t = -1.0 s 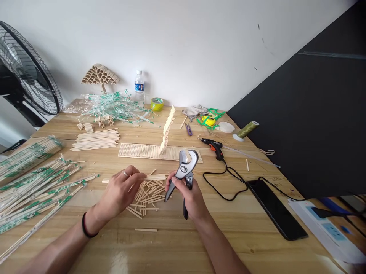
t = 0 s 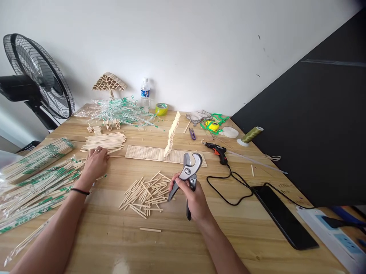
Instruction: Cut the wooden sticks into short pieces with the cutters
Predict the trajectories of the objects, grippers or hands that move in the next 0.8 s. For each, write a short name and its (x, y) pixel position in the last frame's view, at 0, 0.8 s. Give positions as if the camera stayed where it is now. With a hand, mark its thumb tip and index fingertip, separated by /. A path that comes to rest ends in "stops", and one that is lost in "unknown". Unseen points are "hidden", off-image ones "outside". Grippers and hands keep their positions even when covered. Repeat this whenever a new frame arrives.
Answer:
wooden measuring stick with wide ends: (104, 152) (121, 164)
left hand: (107, 156)/(109, 156) (123, 162)/(127, 164)

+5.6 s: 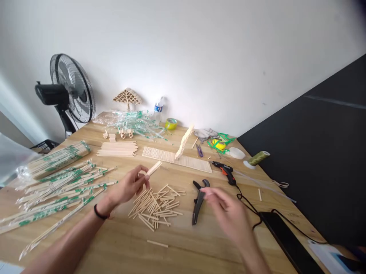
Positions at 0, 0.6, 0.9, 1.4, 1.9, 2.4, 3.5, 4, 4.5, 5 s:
silver and black cutters: (200, 198) (200, 198) (200, 198) (200, 198) (200, 196) (200, 196) (208, 179) (189, 193) stops
wooden measuring stick with wide ends: (145, 176) (155, 188) (154, 186) (153, 187) (147, 184) (147, 182) (147, 183) (151, 190) (152, 193) (152, 195)
thin round wooden stick: (144, 177) (171, 190) (182, 180) (180, 182) (172, 176) (170, 173) (174, 169) (184, 179) (190, 185) (194, 189)
left hand: (150, 175)/(149, 177) (159, 189)/(155, 200) (157, 189)/(153, 197) (156, 187)/(150, 196) (155, 181)/(141, 191) (155, 181)/(143, 191) (154, 180)/(148, 191) (158, 187)/(156, 198) (160, 192)/(159, 199) (161, 194)/(158, 202)
right hand: (198, 189)/(194, 187) (191, 180)/(188, 186) (209, 173)/(205, 178) (203, 175)/(200, 179) (194, 194)/(203, 181) (197, 201)/(204, 178) (198, 186)/(198, 180) (192, 195)/(189, 185) (189, 195)/(186, 185) (188, 195)/(189, 193)

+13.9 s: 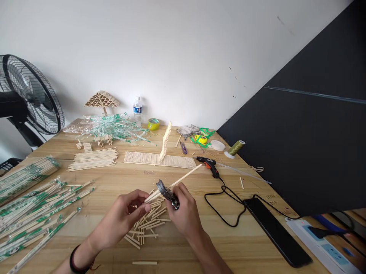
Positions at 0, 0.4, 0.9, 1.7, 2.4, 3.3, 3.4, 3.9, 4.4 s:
silver and black cutters: (168, 195) (167, 194) (179, 188) (163, 201) (162, 199) (155, 214) (154, 214) (155, 216) (150, 208)
wooden measuring stick with wide ends: (141, 206) (139, 205) (141, 204) (135, 209) (135, 207) (121, 189) stops
thin round wooden stick: (175, 183) (171, 182) (172, 182) (176, 188) (173, 185) (155, 190) (155, 190) (158, 190) (133, 165)
left hand: (152, 203)/(151, 206) (149, 199)/(148, 208) (150, 200)/(148, 209) (148, 206)/(145, 213) (147, 202)/(144, 209) (150, 213)/(158, 204) (150, 213)/(158, 204) (149, 212)/(157, 207) (133, 191)/(142, 190)
right hand: (171, 196)/(173, 201) (172, 196)/(173, 200) (178, 189)/(182, 198) (168, 204)/(163, 196) (167, 202)/(166, 203) (154, 216)/(150, 208) (153, 217)/(149, 208) (152, 215)/(149, 208) (158, 213)/(157, 209)

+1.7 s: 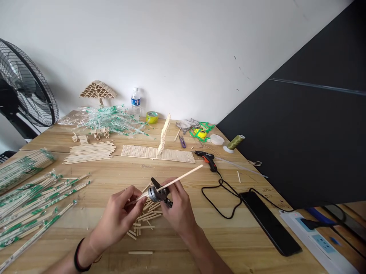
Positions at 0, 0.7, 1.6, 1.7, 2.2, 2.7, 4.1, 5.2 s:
silver and black cutters: (160, 194) (159, 192) (151, 207) (151, 207) (151, 208) (147, 201) (173, 184) (170, 188)
wooden measuring stick with wide ends: (130, 202) (130, 201) (116, 183) (116, 183) (116, 183) (116, 183) (130, 184) (139, 197)
thin round wooden stick: (173, 182) (170, 179) (152, 183) (152, 184) (155, 183) (128, 159) (166, 181) (164, 185)
left hand: (144, 199)/(141, 206) (143, 195)/(140, 203) (146, 207)/(154, 197) (145, 206)/(154, 197) (145, 206)/(153, 200) (129, 184)/(138, 184) (132, 182)/(133, 188) (143, 195)/(143, 202)
right hand: (164, 197)/(160, 190) (163, 195)/(162, 196) (150, 209)/(146, 201) (149, 209)/(145, 201) (149, 208)/(146, 201) (155, 205)/(154, 202) (171, 186)/(175, 196) (171, 188)/(172, 196)

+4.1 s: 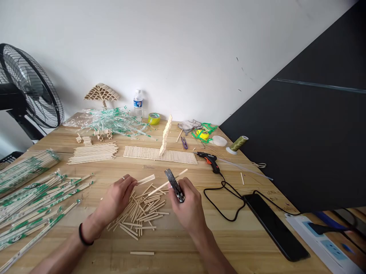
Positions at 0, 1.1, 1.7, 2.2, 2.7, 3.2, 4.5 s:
silver and black cutters: (175, 186) (172, 189) (179, 185) (172, 189) (162, 196) (163, 192) (152, 209)
wooden measuring stick with wide ends: (133, 185) (141, 197) (138, 194) (136, 196) (132, 200) (134, 199) (121, 185)
thin round wooden stick: (168, 183) (166, 186) (164, 184) (163, 188) (165, 192) (164, 187) (147, 191)
left hand: (134, 183)/(135, 189) (145, 196)/(145, 202) (143, 191)/(143, 200) (144, 193)/(136, 203) (143, 196)/(134, 206) (144, 194)/(136, 205) (147, 206)/(153, 200)
right hand: (173, 187)/(177, 197) (173, 190)/(174, 197) (176, 186)/(179, 193) (174, 191)/(173, 194) (168, 199)/(163, 192) (168, 196)/(165, 197) (154, 212)/(151, 207)

